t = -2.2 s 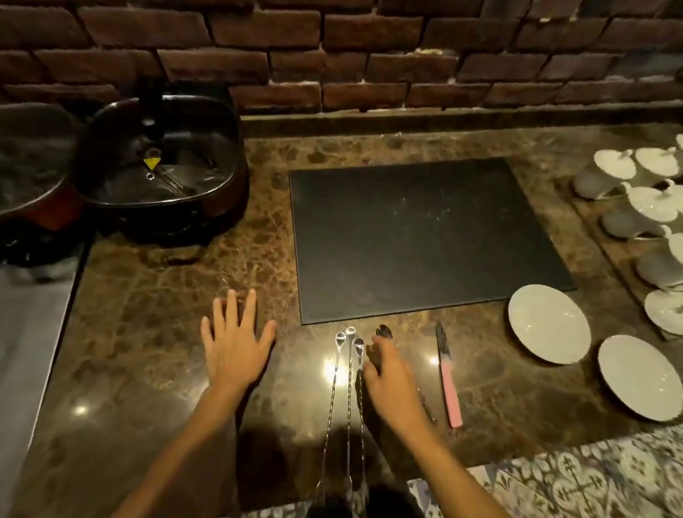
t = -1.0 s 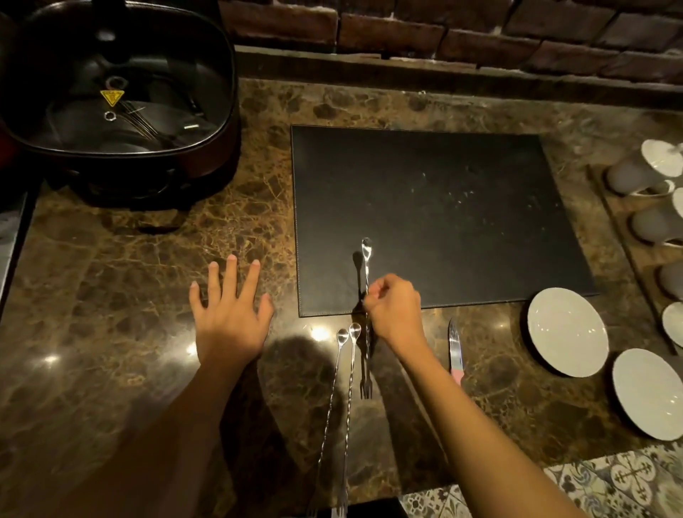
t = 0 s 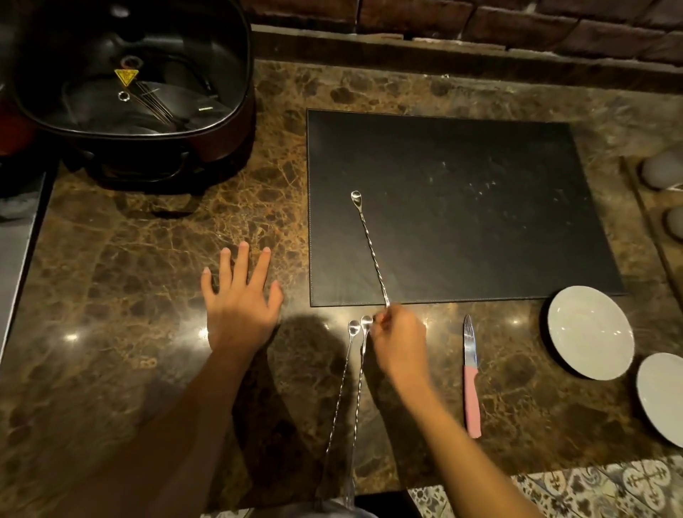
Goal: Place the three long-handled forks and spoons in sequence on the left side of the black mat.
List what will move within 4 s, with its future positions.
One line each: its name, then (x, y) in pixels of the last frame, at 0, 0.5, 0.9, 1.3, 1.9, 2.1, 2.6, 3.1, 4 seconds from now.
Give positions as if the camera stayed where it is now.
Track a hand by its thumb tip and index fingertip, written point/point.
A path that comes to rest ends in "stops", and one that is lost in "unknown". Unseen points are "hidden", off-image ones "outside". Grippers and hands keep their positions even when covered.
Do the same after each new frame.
long twisted fork-spoon: (357, 406) (357, 406) (354, 411) (357, 330) (350, 253) stops
long twisted fork-spoon: (337, 409) (337, 409) (337, 409) (337, 409) (337, 409) (337, 409) (337, 408) (334, 329) (325, 257)
right hand: (378, 322)/(376, 326) (355, 385)/(358, 385) (364, 397)/(358, 385) (363, 318)/(357, 318) (352, 234)/(353, 237) (360, 279)/(354, 281) (353, 383)/(343, 376) (340, 301)/(334, 301) (364, 236)/(354, 242)

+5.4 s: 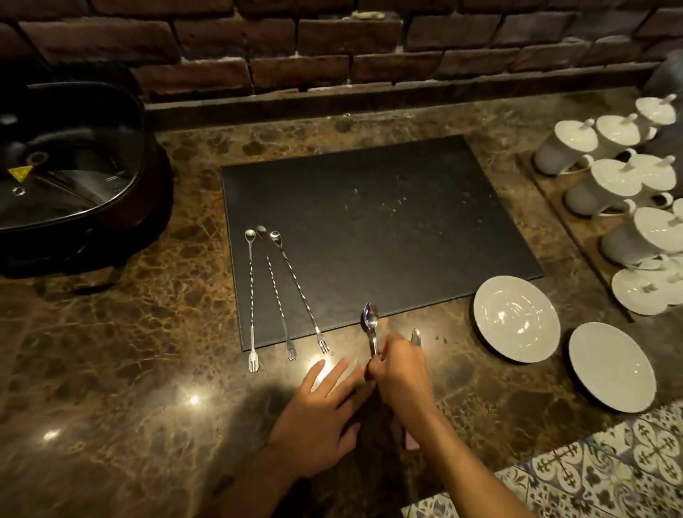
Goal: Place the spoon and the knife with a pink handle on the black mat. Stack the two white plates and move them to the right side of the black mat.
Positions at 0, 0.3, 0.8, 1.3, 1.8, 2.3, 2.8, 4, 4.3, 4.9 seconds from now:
silver spoon: (376, 358) (354, 282) (350, 271) stops
pink-handled knife: (414, 389) (414, 389) (414, 389) (414, 385) (426, 367) (408, 251) (399, 251) stops
small white plate: (611, 366) (611, 366) (611, 366) (611, 366) (611, 366) (611, 366) (611, 366) (584, 367) (586, 359) (508, 319)
left hand: (352, 432)/(366, 384) (351, 432)/(363, 385) (348, 434)/(361, 388) (345, 429)/(364, 391) (371, 433)/(379, 395) (422, 359)/(416, 325) (423, 354)/(416, 324) (572, 376)/(584, 381) (577, 368)/(579, 371) (490, 343)/(503, 346)
right hand: (381, 361)/(381, 361) (358, 278)/(361, 276) (355, 269)/(363, 267) (400, 398)/(416, 402) (417, 379)/(428, 373) (411, 261)/(415, 253) (405, 258)/(408, 250) (648, 362)/(635, 360) (646, 352)/(635, 350) (556, 303)/(545, 302)

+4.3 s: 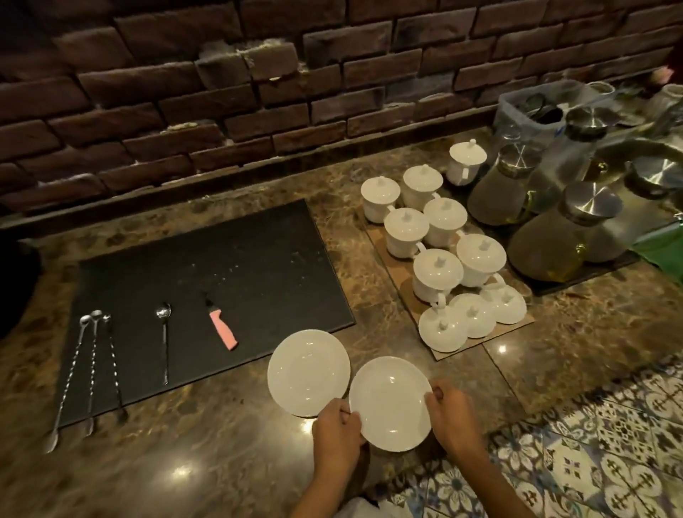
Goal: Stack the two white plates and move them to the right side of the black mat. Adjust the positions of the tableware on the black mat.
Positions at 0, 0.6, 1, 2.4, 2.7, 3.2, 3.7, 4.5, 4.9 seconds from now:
small white plate: (308, 372) (308, 372) (308, 372) (302, 323) (300, 299) stops
small white plate: (391, 404) (307, 372) (309, 370) (302, 320) (299, 295) stops
left hand: (353, 417)/(355, 421) (267, 401)/(274, 403) (270, 390)/(273, 391) (263, 331)/(275, 323) (264, 303)/(273, 298) (264, 305)/(276, 301) (146, 353)/(152, 346) (11, 396)/(12, 373) (16, 396)/(11, 373)
right hand: (429, 393)/(422, 392) (340, 353)/(337, 352) (345, 353)/(340, 358) (334, 303)/(325, 306) (330, 283)/(323, 289) (331, 286)/(326, 295) (328, 341)/(325, 350) (85, 394)/(62, 399) (74, 365)/(78, 367)

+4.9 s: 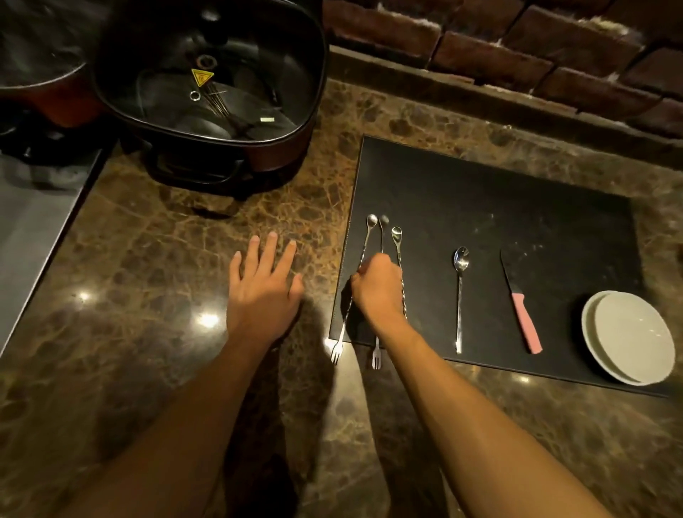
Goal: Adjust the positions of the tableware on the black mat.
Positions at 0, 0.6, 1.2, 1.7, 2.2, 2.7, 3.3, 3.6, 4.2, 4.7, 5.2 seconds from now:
long twisted fork-spoon: (380, 290) (380, 290) (380, 290) (380, 290) (380, 290) (380, 290) (375, 287) (367, 272) (364, 265) stops
long twisted fork-spoon: (354, 288) (349, 274) (350, 261) stops
right hand: (364, 273)/(362, 276) (360, 257)/(357, 261) (358, 243)/(355, 249) (357, 245)/(358, 248) (357, 244)/(358, 247) (355, 238)/(357, 248) (385, 271)/(384, 273) (377, 256)/(376, 260) (371, 249)/(372, 246) stops

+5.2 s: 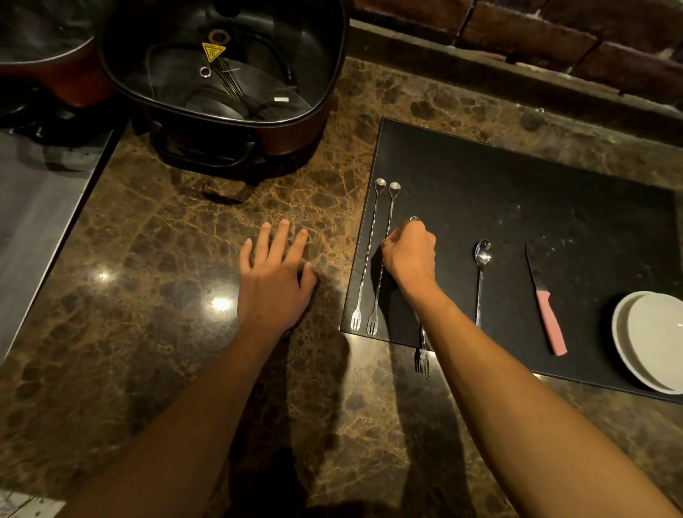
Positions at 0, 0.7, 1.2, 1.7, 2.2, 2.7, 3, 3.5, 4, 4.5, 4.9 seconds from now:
long twisted fork-spoon: (418, 294) (418, 294) (414, 286) (399, 263) stops
silver spoon: (479, 294) (479, 294) (479, 294) (479, 294) (479, 294) (479, 294) (479, 294) (479, 294) (479, 294) (479, 293) (467, 279)
left hand: (305, 260)/(297, 228) (305, 259)/(296, 229) (304, 259)/(297, 229) (304, 261)/(296, 229) (304, 261)/(297, 230) (304, 260)/(297, 230) (304, 260)/(297, 231) (305, 263)/(297, 231) (438, 405)/(453, 364) (443, 403)/(452, 357) (443, 401)/(454, 357)
right hand: (394, 238)/(394, 240) (429, 262)/(426, 265) (420, 271)/(419, 274) (412, 247)/(407, 250) (408, 248)/(407, 251) (408, 249)/(405, 251) (408, 249)/(406, 256) (478, 292)/(467, 295) (499, 310)/(492, 310) (480, 301)/(485, 302) (475, 290)/(471, 295)

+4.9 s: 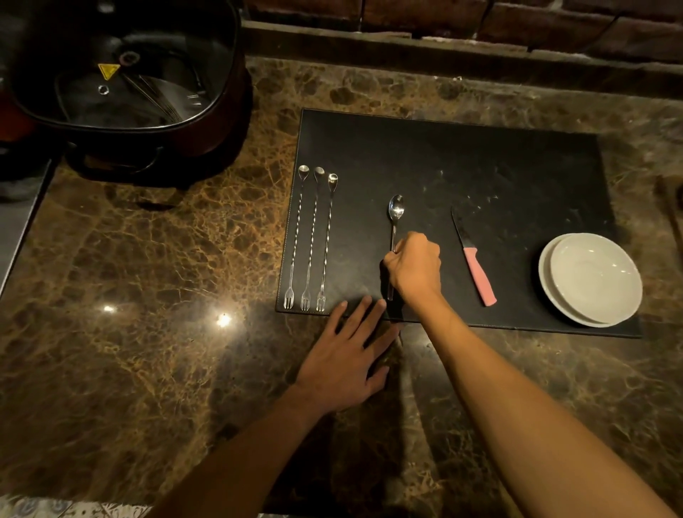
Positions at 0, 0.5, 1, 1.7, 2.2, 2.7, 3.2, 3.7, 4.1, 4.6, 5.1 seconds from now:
silver spoon: (393, 247) (384, 238) stops
pink-handled knife: (472, 255) (472, 255) (472, 255) (472, 255) (472, 255) (472, 255) (472, 257) (467, 252) (443, 242) stops
left hand: (384, 365)/(392, 322) (383, 364)/(392, 323) (382, 364)/(391, 322) (383, 363)/(392, 321) (382, 361)/(391, 322) (380, 360)/(388, 322) (445, 378)/(452, 337) (448, 377)/(451, 335) stops
right hand: (400, 256)/(399, 261) (387, 242)/(391, 245) (384, 242)/(390, 245) (385, 242)/(390, 245) (388, 243)/(392, 247) (449, 249)/(443, 256) (474, 270)/(484, 267) (466, 268)/(474, 261) (439, 255)/(451, 249) (438, 257)/(450, 251) (439, 257)/(453, 258)

